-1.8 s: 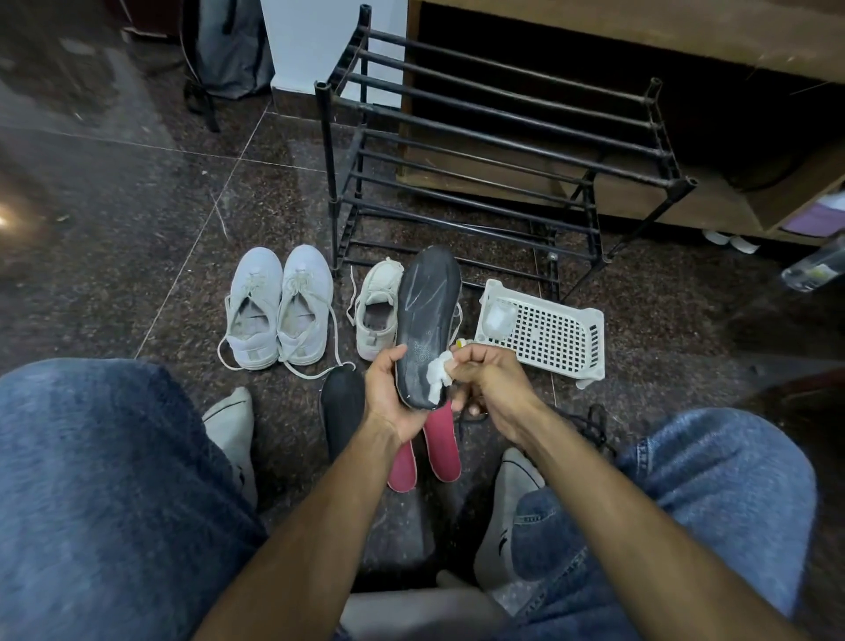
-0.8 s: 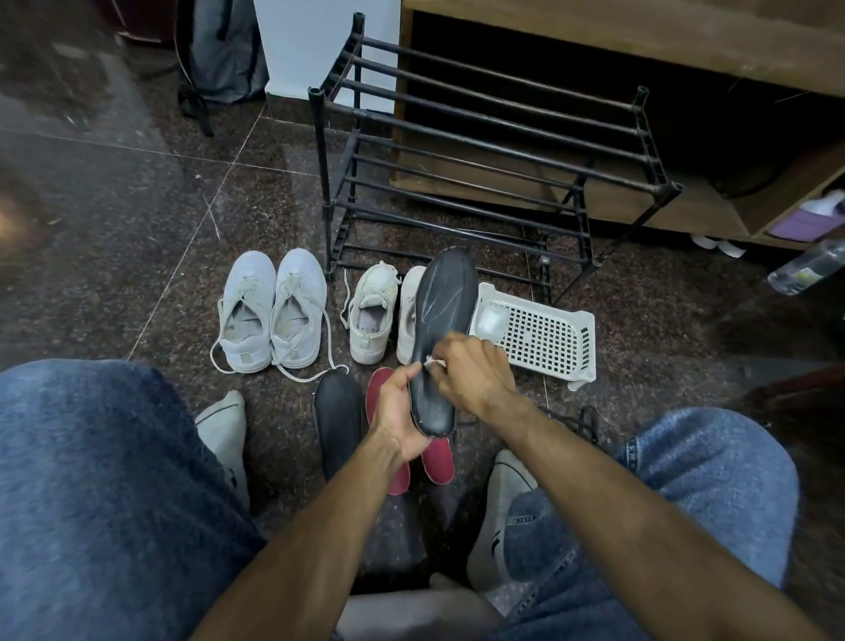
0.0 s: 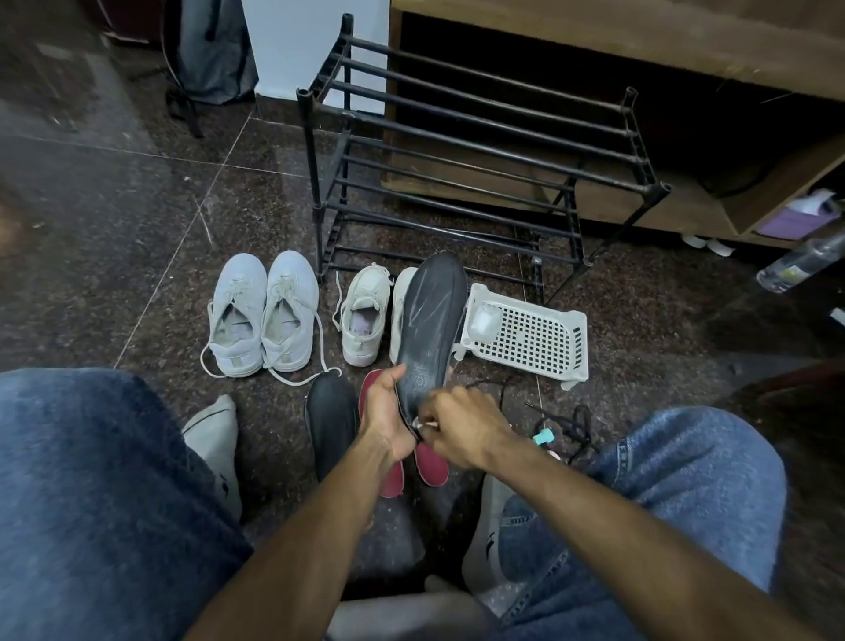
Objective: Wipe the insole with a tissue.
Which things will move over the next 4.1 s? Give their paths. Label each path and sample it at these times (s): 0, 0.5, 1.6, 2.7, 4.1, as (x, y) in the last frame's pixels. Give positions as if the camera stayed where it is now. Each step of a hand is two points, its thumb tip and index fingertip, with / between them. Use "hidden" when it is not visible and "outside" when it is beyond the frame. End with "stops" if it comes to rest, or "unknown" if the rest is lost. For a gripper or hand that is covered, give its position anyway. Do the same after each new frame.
black insole: (428, 341) (417, 336) (435, 378) (418, 422) (421, 431)
white tissue: (422, 423) (451, 367) (440, 327) (412, 380) (412, 378)
left hand: (412, 369)/(443, 371) (409, 372)/(417, 350) (423, 357)/(465, 382) (399, 351)/(434, 359) (403, 358)/(440, 369)
right hand: (427, 421)/(424, 426) (461, 362)/(457, 366) (446, 326)/(442, 318) (404, 370)/(406, 367) (417, 371)/(412, 369)

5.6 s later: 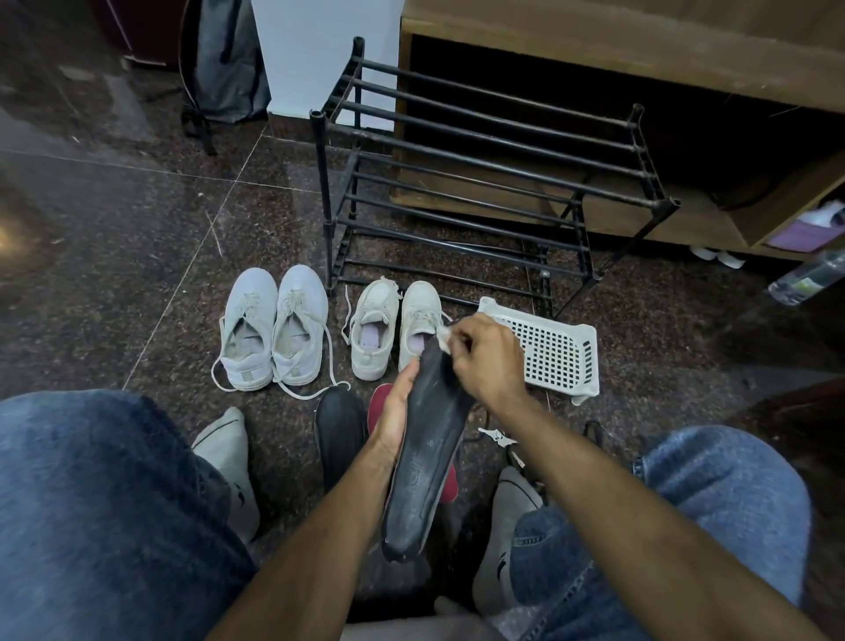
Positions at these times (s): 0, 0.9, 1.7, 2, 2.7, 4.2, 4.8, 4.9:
black insole: (428, 443) (430, 439) (431, 440) (430, 437) (426, 457) (434, 459) (430, 467) (425, 460)
white tissue: (445, 338) (446, 352) (433, 367) (428, 378) (411, 392) (446, 342) (421, 380) (419, 370)
left hand: (420, 360)/(456, 369) (421, 368)/(464, 378) (420, 371)/(457, 380) (417, 366)/(455, 374) (403, 359)/(439, 365) (427, 364)/(461, 372) (414, 372)/(438, 375) (408, 364)/(434, 366)
right hand: (454, 333)/(450, 333) (458, 347)/(453, 348) (445, 363)/(440, 365) (437, 377)/(427, 377) (416, 388)/(410, 383) (455, 336)/(448, 342) (427, 375)/(426, 381) (428, 361)/(426, 364)

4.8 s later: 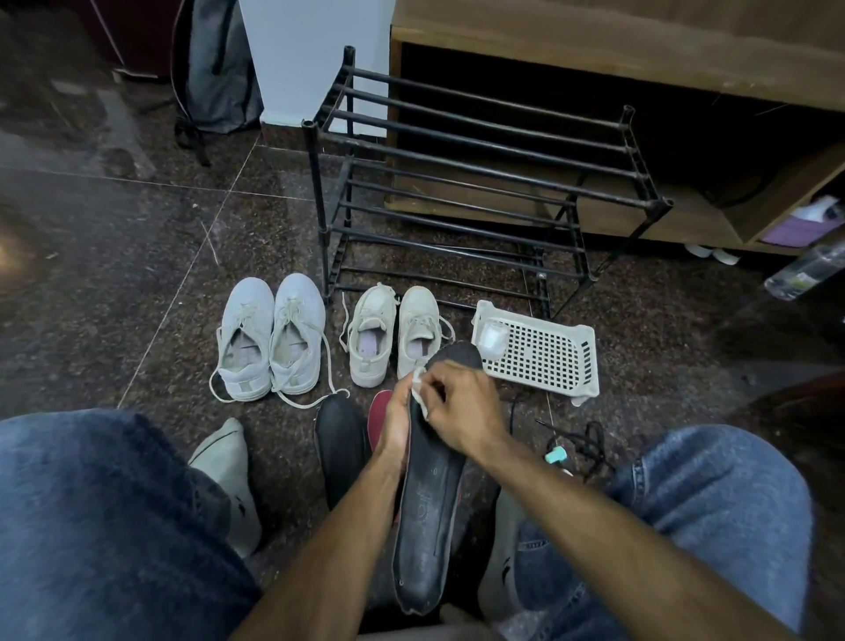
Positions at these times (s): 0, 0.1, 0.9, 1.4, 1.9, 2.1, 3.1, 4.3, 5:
black insole: (430, 476) (425, 468) (421, 459) (423, 468) (445, 469) (422, 452) (427, 434) (426, 439) (434, 441)
white tissue: (419, 389) (416, 378) (431, 358) (441, 378) (455, 375) (428, 430) (425, 389) (417, 397) (434, 355)
left hand: (412, 380)/(436, 383) (406, 372)/(431, 374) (400, 363)/(440, 365) (421, 375)/(447, 379) (430, 382)/(457, 387) (411, 374)/(437, 378) (392, 354)/(431, 365) (402, 361)/(435, 363) (416, 369)/(450, 373)
right hand: (425, 383)/(424, 389) (425, 369)/(424, 372) (436, 361)/(432, 362) (450, 380)/(438, 371) (461, 374)/(453, 366) (436, 422)/(425, 414) (432, 399)/(421, 380) (423, 392)/(414, 383) (442, 351)/(435, 344)

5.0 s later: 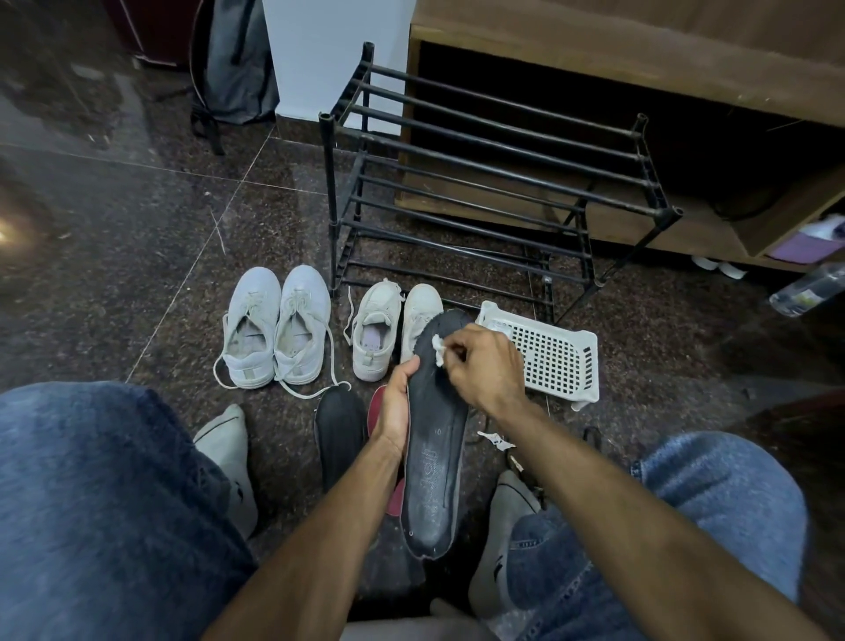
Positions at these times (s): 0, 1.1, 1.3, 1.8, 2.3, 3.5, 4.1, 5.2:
white tissue: (438, 349) (422, 385) (436, 356) (409, 391) (423, 388) (425, 362) (455, 331) (431, 356)
left hand: (420, 362)/(454, 368) (416, 363)/(444, 367) (415, 362)/(444, 367) (408, 362)/(437, 375) (407, 361)/(432, 364) (433, 371)/(472, 393) (446, 381)/(480, 412) (424, 364)/(461, 376)
right hand: (447, 346)/(440, 339) (430, 379)/(423, 373) (444, 352)/(437, 346) (419, 387)/(412, 385) (433, 379)/(424, 379) (437, 357)/(428, 351) (466, 327)/(458, 323) (442, 356)/(438, 353)

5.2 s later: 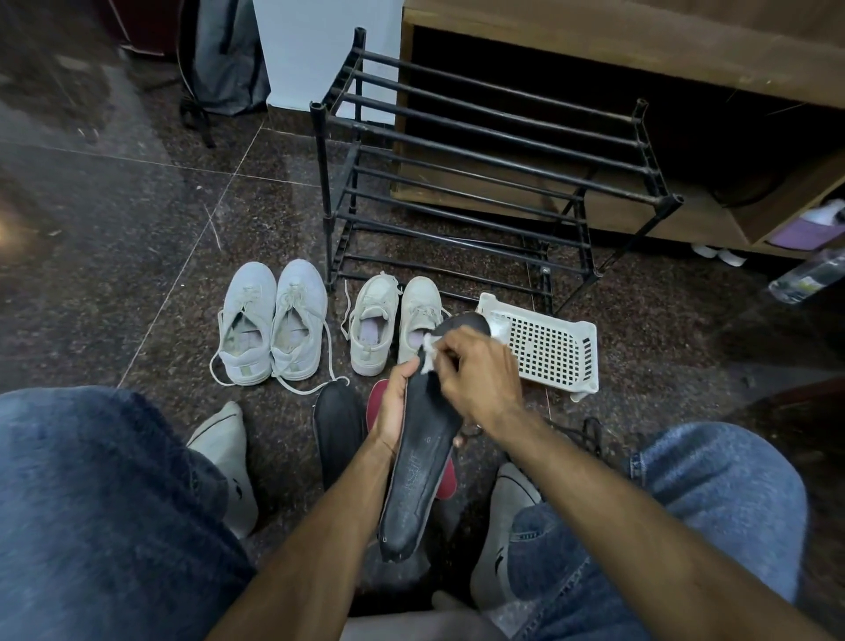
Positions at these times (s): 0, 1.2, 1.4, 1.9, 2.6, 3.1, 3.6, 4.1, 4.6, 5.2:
black insole: (425, 436) (418, 439) (434, 434) (433, 439) (431, 439) (421, 442) (416, 442) (407, 390) (414, 372) (421, 355)
white tissue: (429, 352) (411, 409) (438, 359) (438, 370) (436, 377) (413, 411) (410, 417) (409, 430) (419, 401) (408, 395)
left hand: (422, 360)/(459, 371) (408, 371)/(434, 378) (423, 374)/(456, 380) (416, 378)/(455, 390) (421, 379)/(455, 393) (418, 377)/(444, 391) (404, 371)/(434, 379) (382, 356)/(422, 366) (405, 353)/(451, 375) (401, 353)/(448, 367)
right hand: (439, 351)/(435, 348) (422, 405)/(411, 401) (448, 358)/(442, 357) (449, 368)/(441, 364) (448, 373)/(439, 367) (425, 407)/(416, 401) (422, 411)/(412, 409) (420, 427)/(409, 425) (425, 400)/(418, 393) (421, 389)/(408, 387)

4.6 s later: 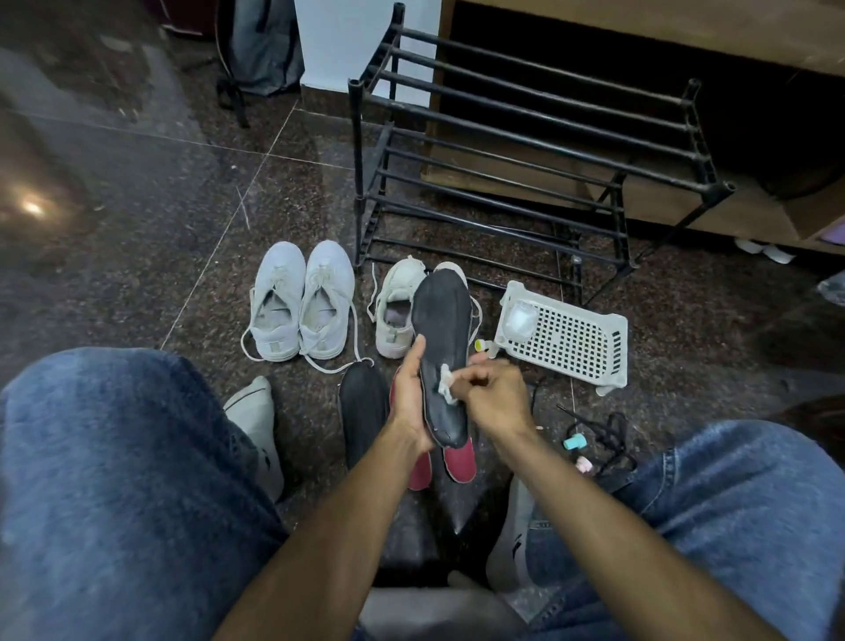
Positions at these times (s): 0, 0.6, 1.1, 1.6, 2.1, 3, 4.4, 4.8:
black insole: (442, 354) (450, 338) (456, 346) (449, 367) (453, 350) (452, 374) (454, 369) (449, 380)
white tissue: (446, 383) (436, 377) (447, 368) (446, 350) (437, 348) (448, 355) (448, 345) (444, 363)
right hand: (452, 383)/(446, 375) (449, 371)/(436, 369) (461, 366)/(445, 357) (463, 349)/(448, 342) (452, 345)/(437, 340) (464, 354)/(447, 344) (460, 337)/(447, 332) (456, 359)/(441, 348)

